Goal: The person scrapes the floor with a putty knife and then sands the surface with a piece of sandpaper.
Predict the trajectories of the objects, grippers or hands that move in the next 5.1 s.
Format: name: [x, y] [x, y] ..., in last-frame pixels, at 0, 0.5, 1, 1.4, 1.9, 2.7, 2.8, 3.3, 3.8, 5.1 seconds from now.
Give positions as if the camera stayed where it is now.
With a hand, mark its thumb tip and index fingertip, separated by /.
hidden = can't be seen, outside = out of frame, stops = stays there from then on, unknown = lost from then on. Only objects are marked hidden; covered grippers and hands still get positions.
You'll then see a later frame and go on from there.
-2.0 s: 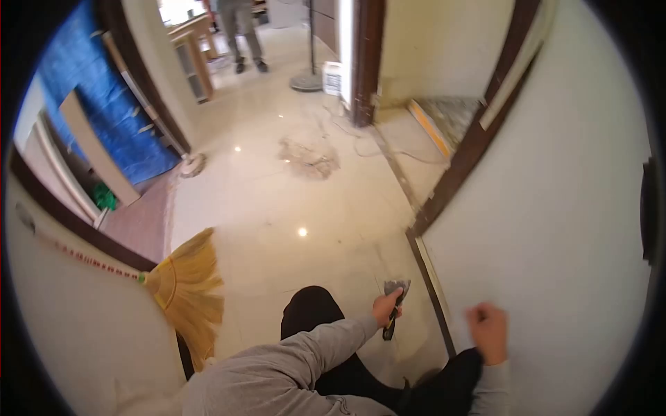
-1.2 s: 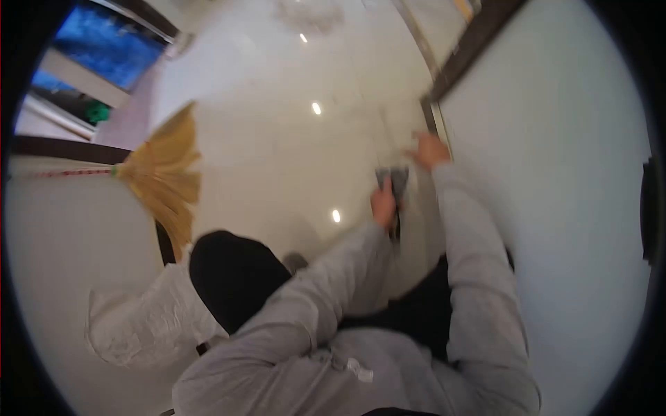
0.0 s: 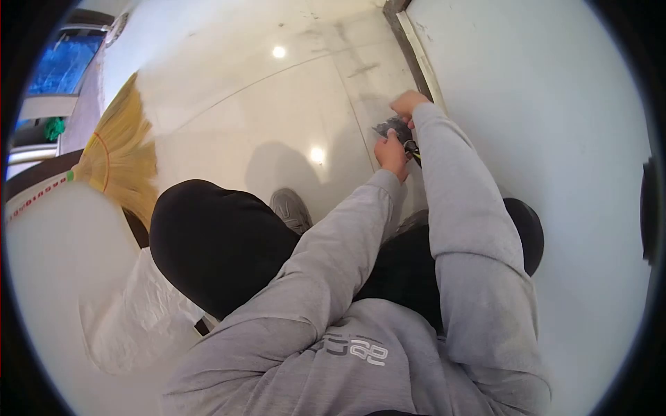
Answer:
putty knife with black and yellow handle: [401, 136] [395, 125] [397, 46] [398, 72] [387, 64] [407, 114] [403, 116] [402, 90] [404, 97] [395, 112]
left hand: [388, 127]/[397, 136] [379, 120]/[365, 124] outside outside [373, 19]/[350, 6] [262, 3]/[251, 1] [269, 11]/[256, 7] [238, 19]/[225, 21] [212, 32]/[208, 22] [182, 108]/[173, 107]
right hand: [394, 106]/[398, 107] [394, 120]/[405, 131] [387, 49]/[405, 65] [395, 69]/[403, 75] [374, 65]/[386, 65] [395, 118]/[398, 99] [392, 122]/[395, 103] [388, 90]/[399, 77] [388, 93]/[398, 80] [392, 125]/[385, 106]

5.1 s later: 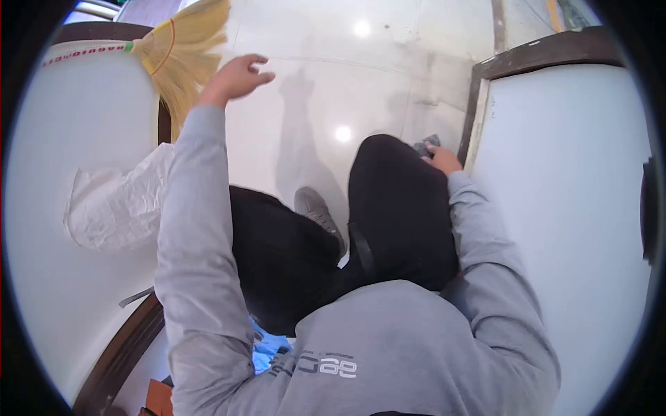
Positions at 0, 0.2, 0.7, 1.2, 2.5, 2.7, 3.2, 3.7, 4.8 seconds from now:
putty knife with black and yellow handle: [431, 151] [433, 148] [309, 137] [302, 118] [318, 136] [355, 135] [403, 165] [426, 138] [416, 159]
left hand: [270, 59]/[260, 51] [270, 58]/[256, 47] [266, 107]/[256, 93] [267, 109]/[260, 92] [260, 112]/[262, 92] [262, 113]/[259, 93] [364, 84]/[349, 46] [375, 90]/[351, 45] [375, 88]/[351, 43]
right hand: [422, 159]/[426, 141] [425, 156]/[429, 139] [303, 145]/[307, 130] [295, 124]/[304, 109] [310, 142]/[320, 125] [345, 138]/[357, 124] [394, 164]/[407, 155] [416, 135]/[429, 133] [418, 145]/[417, 157]

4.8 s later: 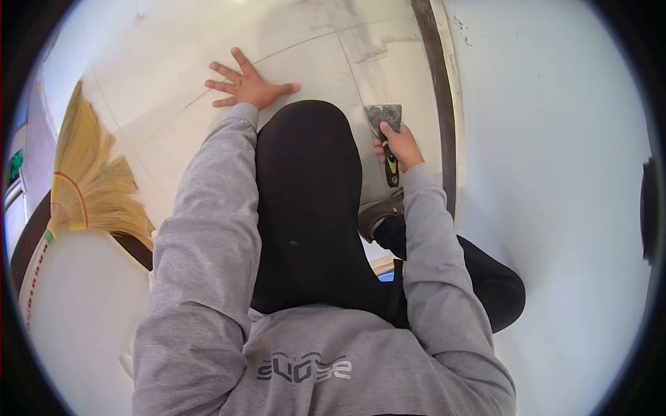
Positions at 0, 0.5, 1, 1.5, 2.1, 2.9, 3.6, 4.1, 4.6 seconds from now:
putty knife with black and yellow handle: [387, 136] [386, 113] [384, 136] [376, 113] [383, 117] [390, 125] [399, 106] [410, 113] [404, 107]
right hand: [383, 122]/[387, 130] [376, 103]/[385, 123] [375, 124]/[389, 135] [367, 102]/[376, 123] [371, 107]/[389, 116] [380, 118]/[401, 129] [389, 100]/[409, 103] [400, 106]/[419, 107] [395, 100]/[414, 103]

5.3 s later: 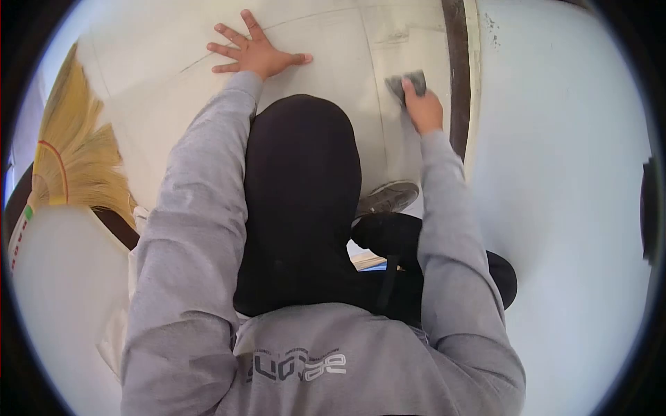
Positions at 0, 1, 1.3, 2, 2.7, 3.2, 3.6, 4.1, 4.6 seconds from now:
putty knife with black and yellow handle: [411, 95] [401, 82] [401, 56] [390, 37] [389, 50] [427, 78] [431, 47] [415, 22] [427, 42]
right hand: [404, 83]/[416, 96] [392, 66]/[406, 88] [391, 45]/[408, 64] [379, 27]/[397, 49] [373, 32]/[392, 60] [417, 56]/[424, 82] [421, 29]/[430, 56] outside/[411, 29] [423, 20]/[420, 46]

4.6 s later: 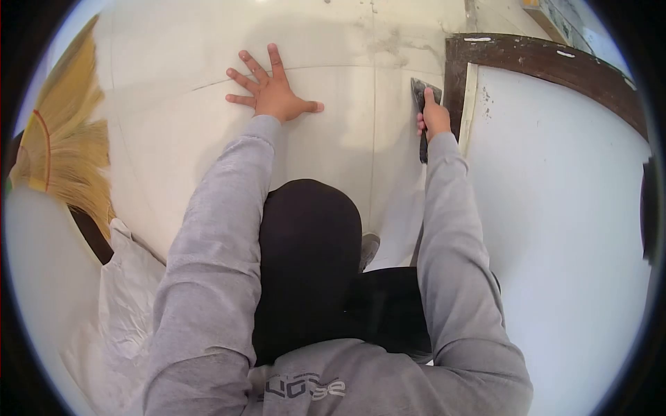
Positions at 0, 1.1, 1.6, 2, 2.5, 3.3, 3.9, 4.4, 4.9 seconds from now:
putty knife with black and yellow handle: [426, 107] [386, 187] [361, 130] [358, 132] [344, 190] [340, 183] [342, 173] [341, 159] [341, 134]
right hand: [427, 86]/[419, 110] [385, 172]/[389, 181] [360, 128]/[369, 136] [353, 119]/[358, 134] [342, 179]/[343, 190] [332, 164]/[331, 179] [332, 156]/[331, 174] [329, 143]/[328, 160] [329, 117]/[328, 134]

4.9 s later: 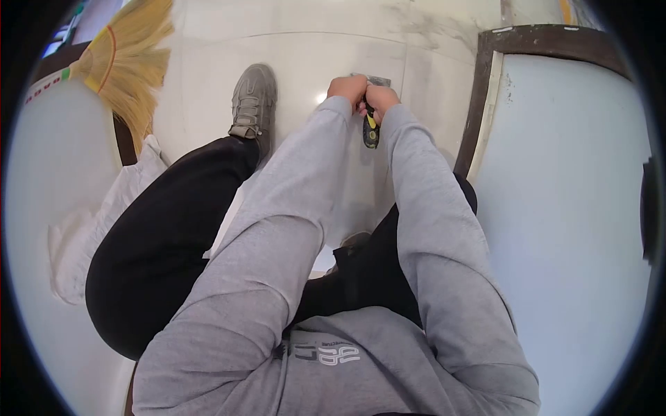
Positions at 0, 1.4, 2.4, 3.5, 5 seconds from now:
putty knife with black and yellow handle: [370, 98] [362, 133] [388, 129] [387, 127] [412, 144]
left hand: [360, 85]/[362, 91] [354, 116]/[356, 126] [380, 110]/[373, 126] [379, 110]/[377, 126] [410, 131]/[408, 140]
right hand: [363, 82]/[358, 95] [357, 118]/[351, 132] [386, 111]/[376, 126] [385, 109]/[374, 126] [408, 128]/[402, 144]

